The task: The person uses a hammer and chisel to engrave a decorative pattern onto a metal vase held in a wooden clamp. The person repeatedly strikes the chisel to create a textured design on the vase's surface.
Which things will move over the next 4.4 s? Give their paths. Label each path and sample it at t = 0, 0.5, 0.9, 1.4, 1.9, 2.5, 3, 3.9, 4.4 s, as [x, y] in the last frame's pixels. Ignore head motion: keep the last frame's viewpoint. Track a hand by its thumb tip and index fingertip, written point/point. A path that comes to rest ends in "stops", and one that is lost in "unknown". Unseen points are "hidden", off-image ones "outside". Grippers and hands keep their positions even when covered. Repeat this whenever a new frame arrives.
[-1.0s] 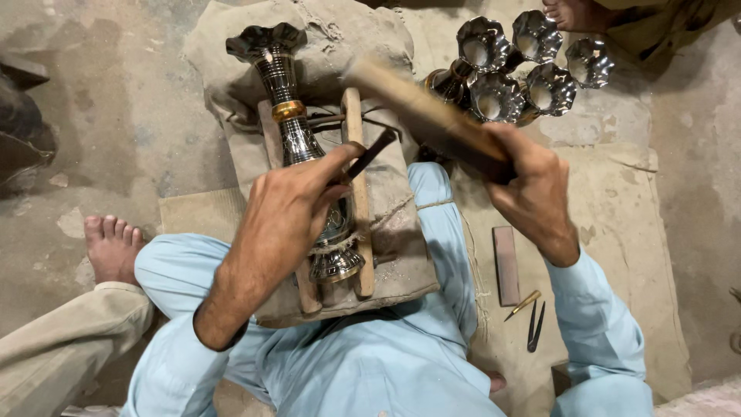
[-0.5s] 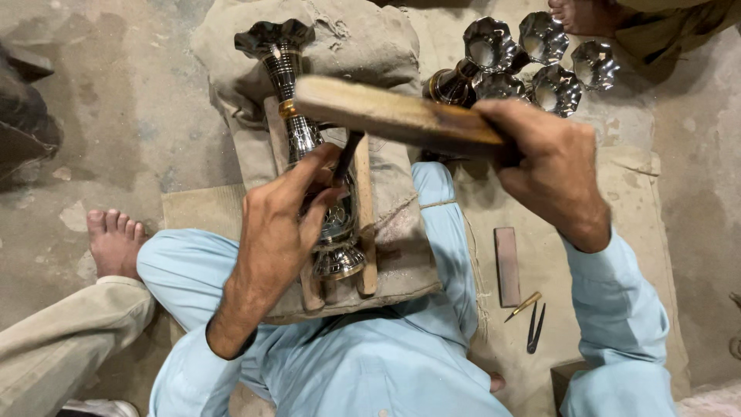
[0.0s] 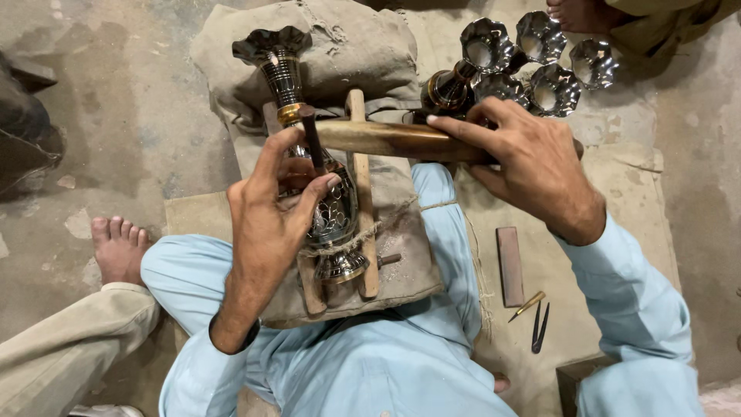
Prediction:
flat wooden mallet stick: [434, 141] [382, 54] [392, 91] [415, 111] [450, 160] [502, 177] [453, 174] [511, 85] [472, 52]
dark metal chisel: [315, 151] [313, 154] [323, 153] [360, 154] [377, 170] [389, 185] [385, 180] [356, 150] [331, 155]
left hand: [333, 176]/[304, 129] [328, 177]/[299, 138] [328, 176]/[316, 136] [350, 187]/[353, 141] [357, 195]/[382, 156] [365, 202]/[396, 172] [357, 191]/[388, 162] [349, 180]/[352, 129] [327, 185]/[320, 143]
right hand: [467, 161]/[443, 116] [475, 96]/[429, 23] [455, 108]/[420, 48] [473, 146]/[468, 92] [479, 208]/[480, 166] [463, 228]/[484, 187] [462, 218]/[481, 180] [496, 163]/[491, 97] [484, 120]/[461, 47]

